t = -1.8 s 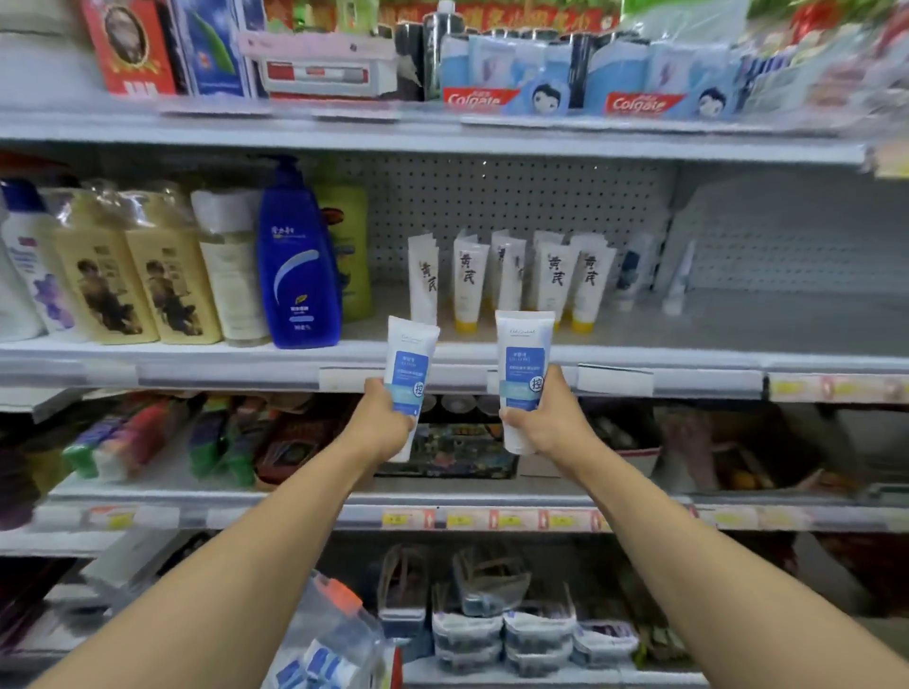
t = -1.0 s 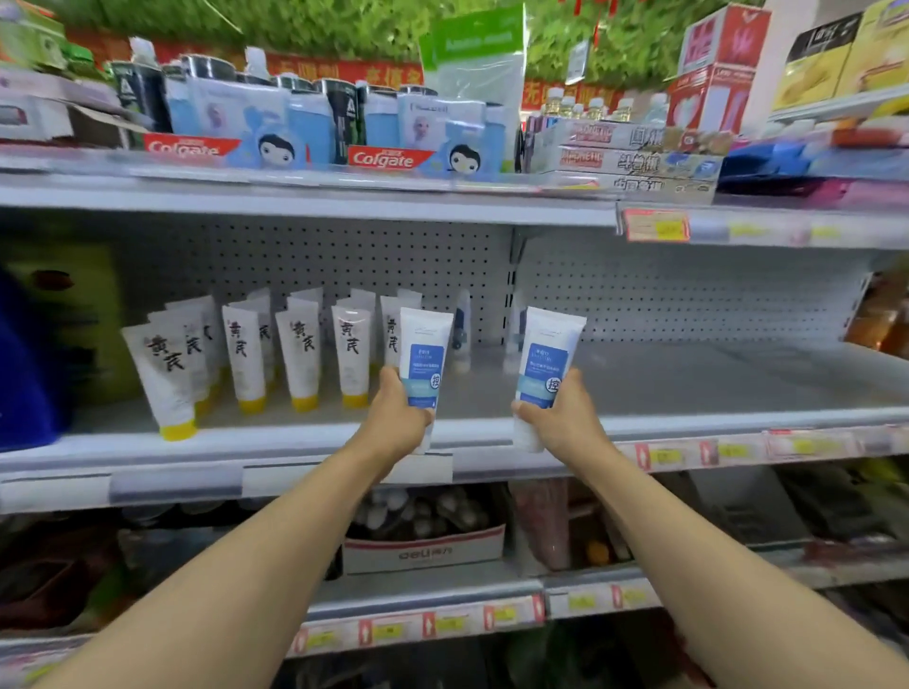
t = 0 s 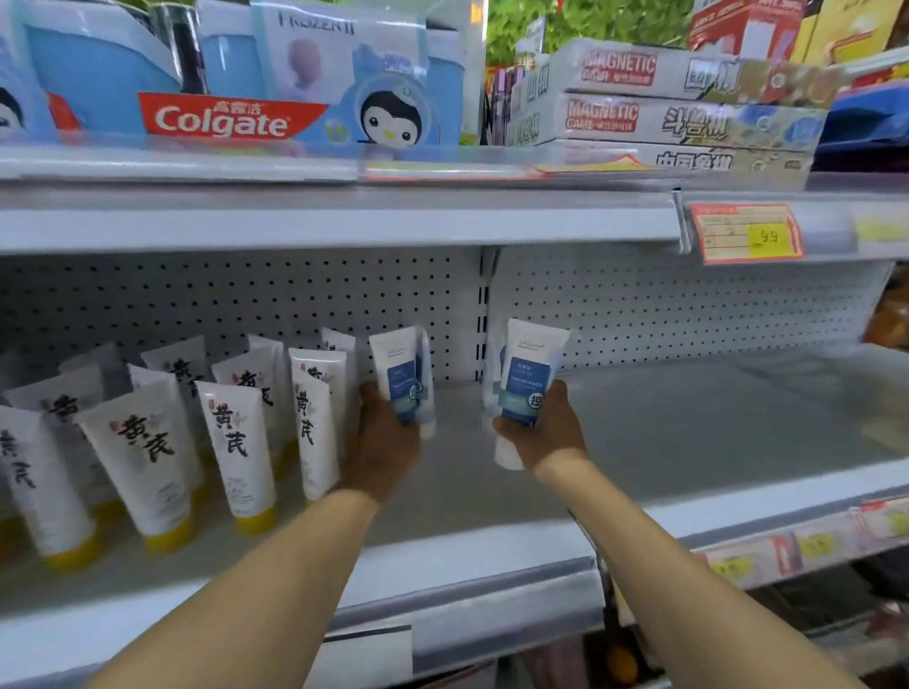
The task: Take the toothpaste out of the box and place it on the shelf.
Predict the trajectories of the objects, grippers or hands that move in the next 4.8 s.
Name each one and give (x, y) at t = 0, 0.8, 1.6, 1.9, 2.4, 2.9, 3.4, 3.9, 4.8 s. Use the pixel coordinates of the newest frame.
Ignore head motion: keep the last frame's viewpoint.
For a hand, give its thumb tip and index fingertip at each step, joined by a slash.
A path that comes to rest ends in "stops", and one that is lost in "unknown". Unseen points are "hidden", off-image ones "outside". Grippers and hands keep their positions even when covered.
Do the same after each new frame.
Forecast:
white tube with blue label: (401, 378) (393, 374) (395, 334) stops
white tube with blue label: (525, 384) (514, 394) (410, 391) (403, 403) stops
left hand: (396, 405)/(398, 398) (416, 416)/(383, 389) (366, 478)/(355, 428) (342, 510)/(344, 470) (339, 525)/(335, 483) outside unknown
right hand: (508, 423)/(529, 399) (484, 430)/(505, 395) (387, 428)/(403, 388) (387, 450)/(398, 398) (413, 541)/(415, 454) outside/(133, 609) unknown

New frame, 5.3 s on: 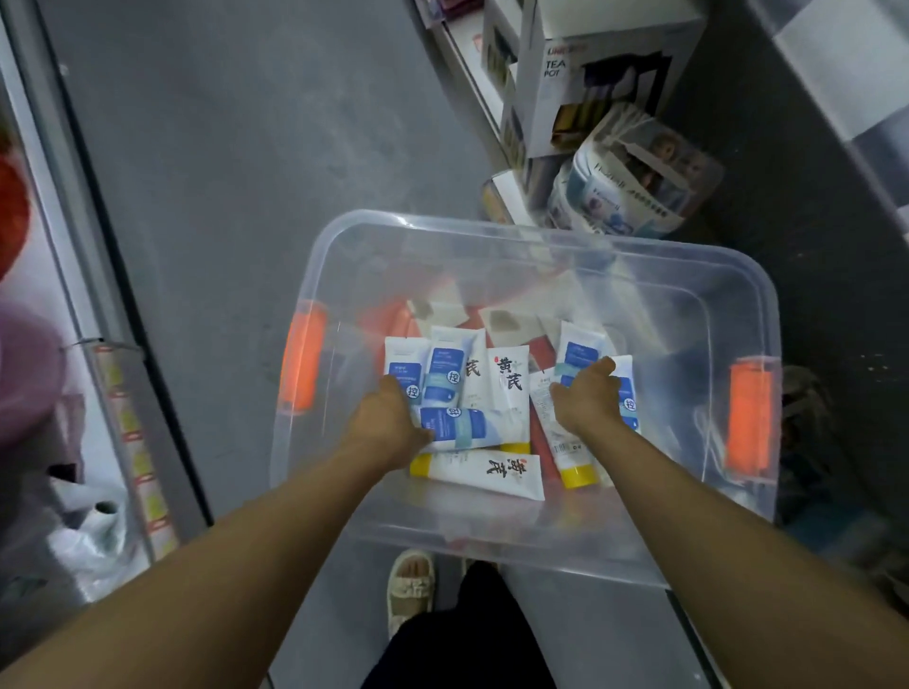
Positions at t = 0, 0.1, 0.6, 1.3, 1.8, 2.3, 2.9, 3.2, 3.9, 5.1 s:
white tube with blue label: (466, 428) (468, 423) (492, 364) (518, 340) (540, 257) hidden hidden hidden hidden hidden
white tube with blue label: (578, 358) (576, 359) (589, 361) (624, 358) (798, 331) hidden hidden hidden hidden hidden
left hand: (434, 430)/(400, 389) (433, 424)/(399, 389) (486, 346)/(477, 328) (518, 377)/(505, 347) (517, 361)/(502, 284) unknown
right hand: (554, 388)/(597, 367) (564, 399)/(599, 373) (574, 396)/(602, 377) (611, 403)/(639, 367) (737, 442)/(830, 386) unknown

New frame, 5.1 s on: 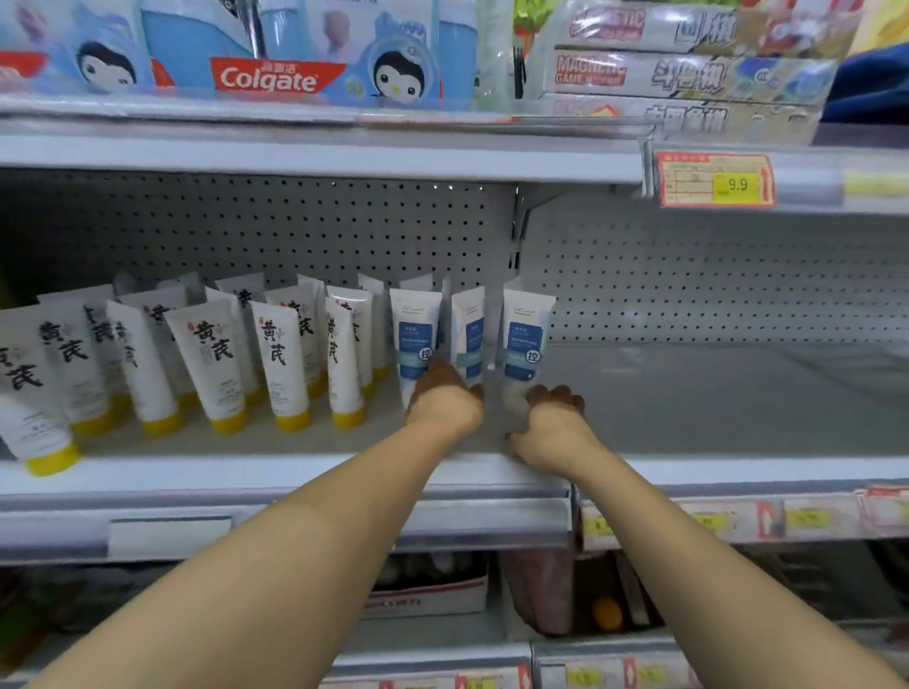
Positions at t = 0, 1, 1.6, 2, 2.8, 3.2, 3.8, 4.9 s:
left hand: (479, 382)/(447, 358) outside outside outside outside outside outside outside
right hand: (498, 433)/(523, 404) outside outside outside outside outside outside outside

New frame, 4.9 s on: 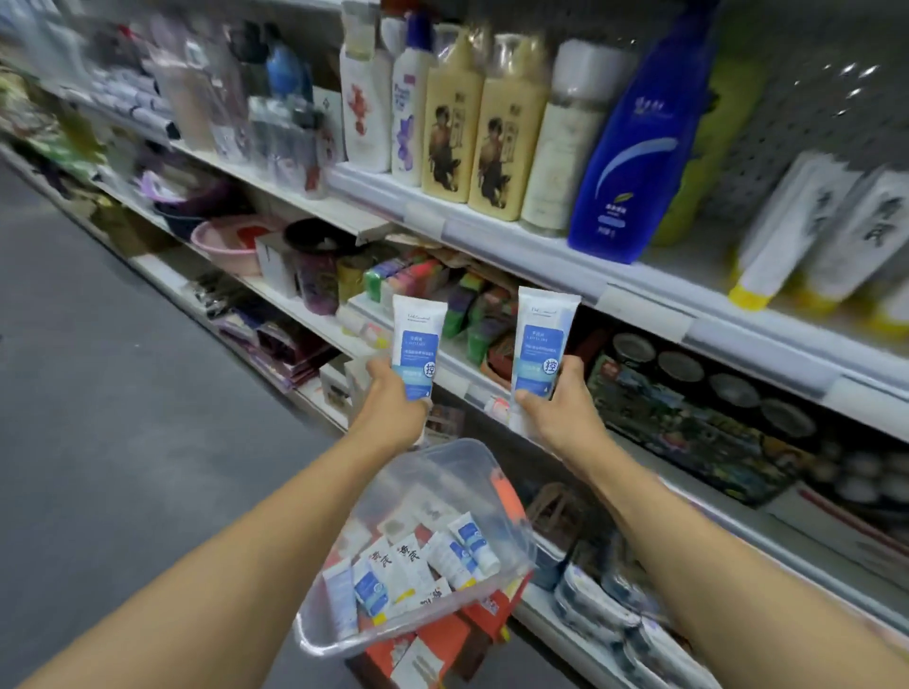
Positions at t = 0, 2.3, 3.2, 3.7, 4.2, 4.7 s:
white tube with blue label: (416, 355) outside outside stops
white tube with blue label: (538, 355) outside outside stops
left hand: (425, 392)/(400, 371) outside outside (568, 381)/(543, 339) (353, 516)/(340, 491) (345, 563)/(329, 552)
right hand: (518, 386)/(540, 362) outside outside (603, 452)/(617, 382) (443, 518)/(455, 458) (435, 532)/(439, 496)

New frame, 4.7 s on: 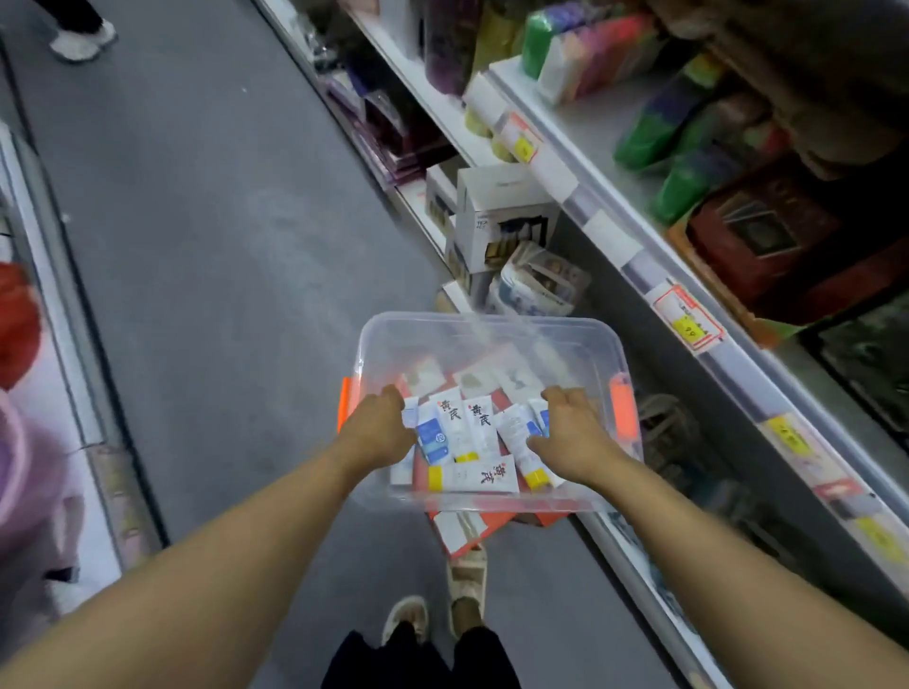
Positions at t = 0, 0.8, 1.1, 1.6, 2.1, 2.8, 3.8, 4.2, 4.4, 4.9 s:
white tube with yellow cap: (474, 476) (486, 477) (464, 444) (428, 398) (426, 386) (539, 281) hidden hidden hidden hidden
white tube with yellow cap: (481, 425) (481, 425) (481, 425) (481, 417) (505, 412) (774, 310) hidden hidden hidden hidden
left hand: (412, 428)/(396, 407) (472, 479)/(459, 460) (456, 456)/(439, 444) (429, 412)/(417, 407) (432, 401)/(422, 398) (553, 324)/(526, 284) unknown
right hand: (530, 436)/(546, 391) (526, 443)/(530, 416) (524, 440)/(527, 419) (478, 462)/(498, 430) (491, 449)/(498, 432) (699, 380)/(769, 327) unknown

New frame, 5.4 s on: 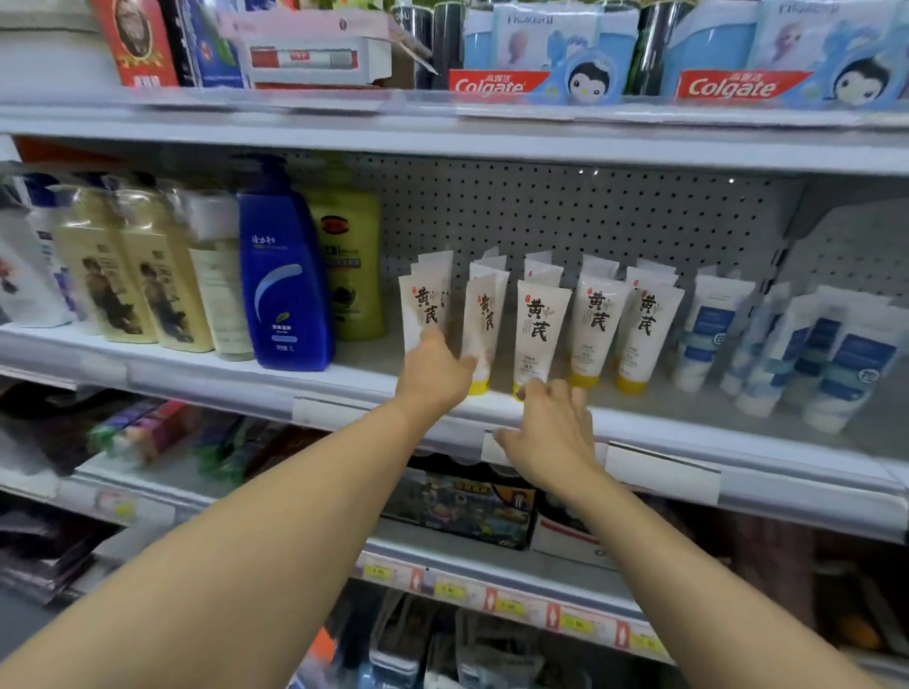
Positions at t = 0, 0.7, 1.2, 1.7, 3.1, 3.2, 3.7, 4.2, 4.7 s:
white tube with yellow cap: outside outside outside outside outside outside outside outside (149, 644)
left hand: (468, 351)/(441, 333) (144, 598)/(141, 572) outside outside outside outside outside outside outside
right hand: (500, 419)/(522, 386) (204, 653)/(249, 577) outside/(214, 679) outside outside outside outside outside (176, 688)/(204, 642)

